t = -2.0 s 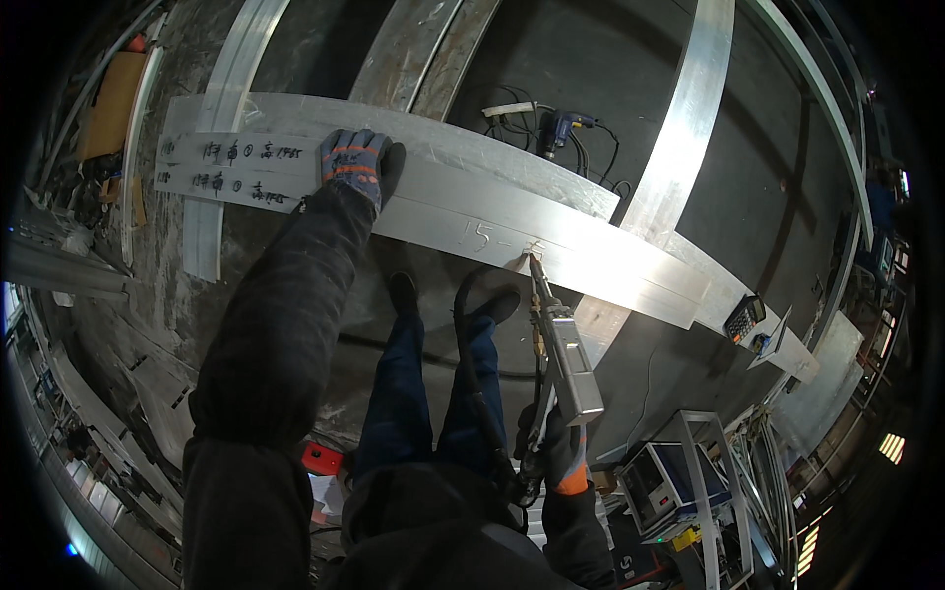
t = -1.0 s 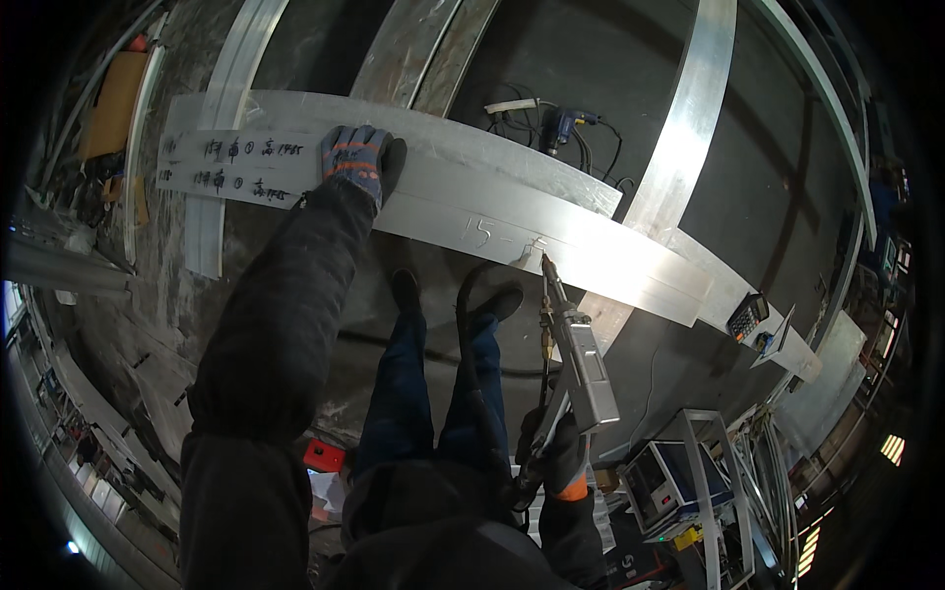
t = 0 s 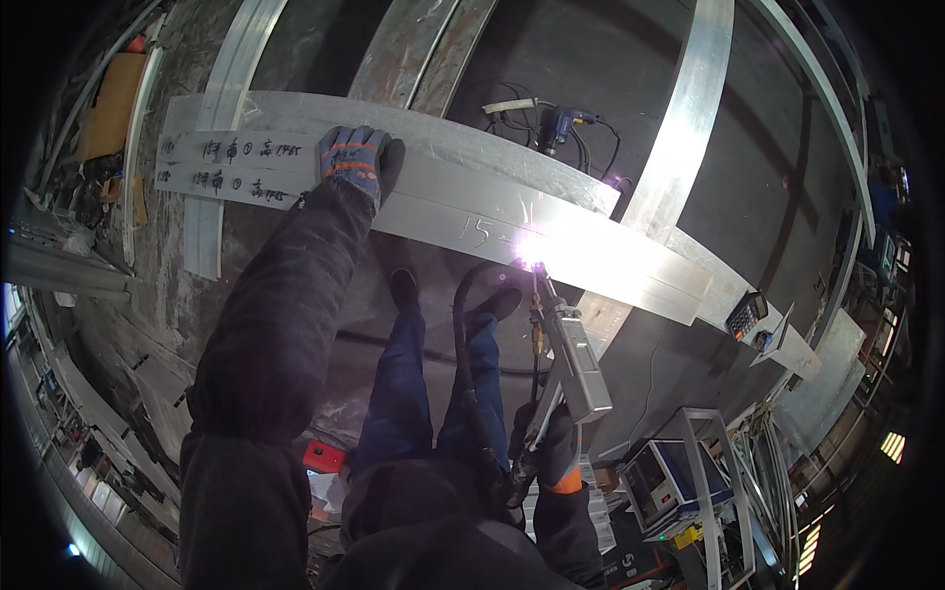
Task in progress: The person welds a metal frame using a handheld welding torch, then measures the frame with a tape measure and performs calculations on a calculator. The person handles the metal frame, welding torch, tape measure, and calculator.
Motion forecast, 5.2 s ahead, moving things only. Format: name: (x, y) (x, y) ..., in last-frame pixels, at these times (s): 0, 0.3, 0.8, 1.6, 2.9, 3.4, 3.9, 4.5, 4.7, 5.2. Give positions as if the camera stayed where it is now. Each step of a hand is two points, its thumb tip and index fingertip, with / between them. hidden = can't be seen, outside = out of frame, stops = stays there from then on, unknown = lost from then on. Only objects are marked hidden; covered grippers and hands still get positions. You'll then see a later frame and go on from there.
handheld welding torch: (576, 369) (592, 373) (605, 367) (605, 354) (609, 365) (604, 363) (604, 361) (606, 361) (607, 363) (600, 367)
left hand: (378, 157)/(381, 138) (378, 155)/(382, 138) (391, 151)/(387, 137) (401, 148)/(389, 139) (392, 154)/(388, 140) (382, 157)/(386, 139) (385, 153)/(385, 139) (397, 148)/(385, 141) (393, 151)/(385, 141) (379, 162)/(382, 138)
right hand: (567, 412)/(524, 420) (579, 422)/(551, 420) (619, 407)/(614, 364) (630, 394)/(617, 348) (646, 410)/(620, 363) (632, 404)/(614, 362) (632, 396)/(615, 356) (643, 395)/(619, 353) (634, 402)/(623, 361) (598, 414)/(554, 424)

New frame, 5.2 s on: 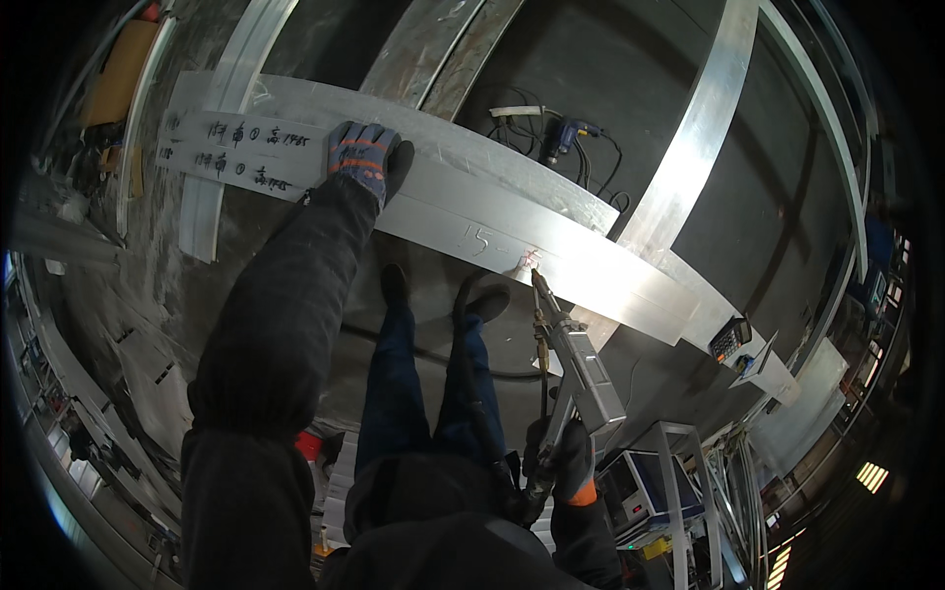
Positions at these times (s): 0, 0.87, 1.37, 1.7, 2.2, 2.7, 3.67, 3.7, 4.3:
handheld welding torch: (585, 381) (575, 382) (570, 383) (566, 389) (611, 378) (621, 379) (611, 373) stops
left hand: (385, 159)/(390, 135) (382, 155)/(388, 134) (389, 151)/(391, 134) (387, 156)/(391, 134) (405, 154)/(394, 149) (389, 151)/(390, 148) (380, 154)/(381, 140) (379, 156)/(381, 140) (373, 167)/(382, 139)
right hand: (579, 426)/(536, 432) (566, 422)/(526, 430) (563, 425)/(526, 432) (549, 435)/(521, 437) (607, 424)/(566, 424) (611, 418)/(604, 407) (628, 411)/(630, 366) (630, 411)/(631, 365) (642, 412)/(636, 366)

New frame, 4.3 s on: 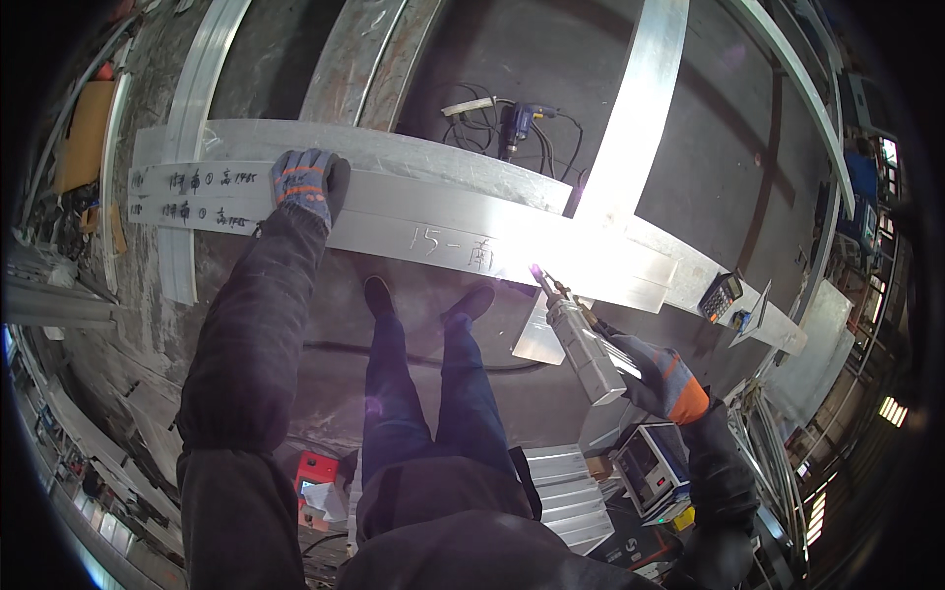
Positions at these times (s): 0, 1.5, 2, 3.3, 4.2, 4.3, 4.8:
handheld welding torch: (588, 354) (544, 375) (567, 364) (562, 380) (525, 399) (558, 450) (582, 568)
left hand: (326, 189)/(330, 160) (333, 177)/(330, 157) (329, 177)/(330, 161) (325, 171)/(326, 155) (343, 168)/(341, 155) (340, 163)/(339, 151) (353, 252)/(348, 232)
right hand: (625, 387)/(611, 340) (533, 404)/(503, 382) (580, 405)/(576, 369) (549, 413)/(532, 413) (509, 428)/(474, 400) (531, 475)/(505, 439) (599, 572)/(596, 562)

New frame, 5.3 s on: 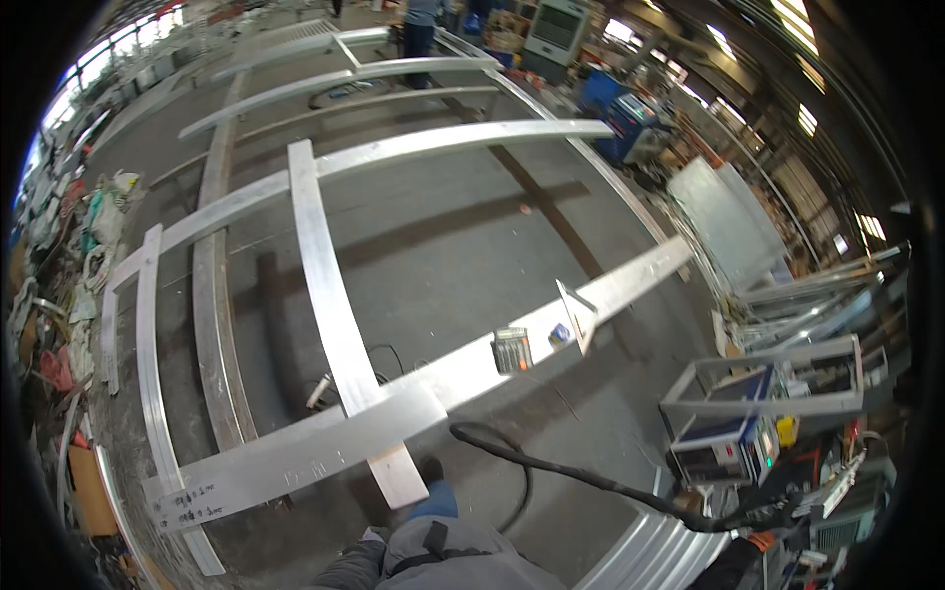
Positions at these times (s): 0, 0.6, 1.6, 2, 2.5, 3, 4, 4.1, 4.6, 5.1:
handheld welding torch: (797, 506) (773, 309) (607, 291) stops
narrow marked aluminum tube: (295, 476) (295, 476) (295, 476) (295, 476) (295, 476) (295, 476) (284, 490) (290, 493) (281, 503) (286, 508)
dark tape measure: hidden hidden (580, 334) (575, 339) (463, 456) (385, 563) (416, 523) (411, 529) (390, 510) hidden
left hand: (383, 528)/(382, 531) (420, 537)/(415, 544) (526, 554)/(524, 560) (542, 550)/(541, 552) (443, 568)/(438, 555) (385, 561)/(380, 552) (260, 498)/(270, 502) (267, 503)/(277, 509) (256, 498)/(261, 506) (277, 511)/(269, 509)
right hand: (780, 494)/(776, 495) (759, 328)/(761, 322) (575, 334)/(581, 333) (568, 326)/(575, 324) (459, 459)/(448, 451) (394, 571)/(378, 565) (405, 518)/(409, 517) (404, 527)/(408, 524) (381, 508)/(383, 501) (349, 491)/(343, 467)

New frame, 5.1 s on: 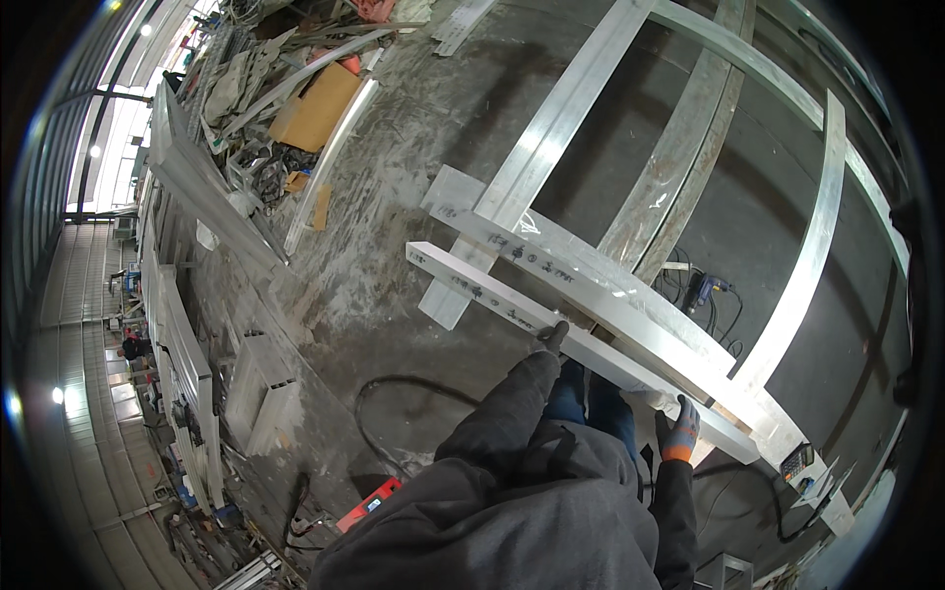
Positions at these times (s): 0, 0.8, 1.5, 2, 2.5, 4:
narrow marked aluminum tube: (588, 350) (575, 351) (586, 342) (587, 340) (590, 340) (597, 315)
left hand: (568, 334)/(557, 318) (556, 343)/(558, 335) (567, 334)/(562, 325) (568, 327)/(563, 325) (566, 321)/(564, 326) (574, 362)/(572, 347)
right hand: (660, 415)/(681, 397) (635, 405)/(651, 386) (640, 395)/(665, 370) (637, 394)/(663, 373) (641, 388)/(665, 367) (668, 444)/(685, 442)

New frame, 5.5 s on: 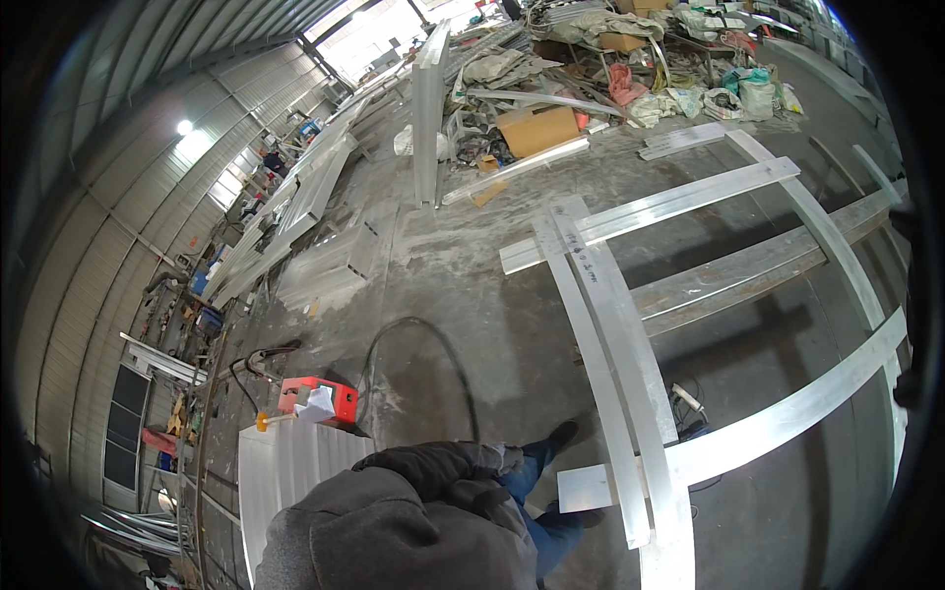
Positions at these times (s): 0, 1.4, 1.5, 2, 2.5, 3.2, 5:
dark tape measure: hidden (573, 448) (570, 415) (610, 398) (620, 407) (628, 386) (593, 405)
left hand: (522, 464)/(517, 469) (577, 421)/(572, 428) (580, 412)/(580, 416) (570, 310)/(572, 309) (573, 295)/(574, 295) (581, 315)/(587, 310) (549, 319)/(559, 309)
right hand: (607, 529)/(622, 540) (562, 457)/(567, 447) (551, 415)/(560, 409) (597, 383)/(603, 400) (616, 398)/(612, 411) (618, 371)/(625, 388) (592, 390)/(596, 406)

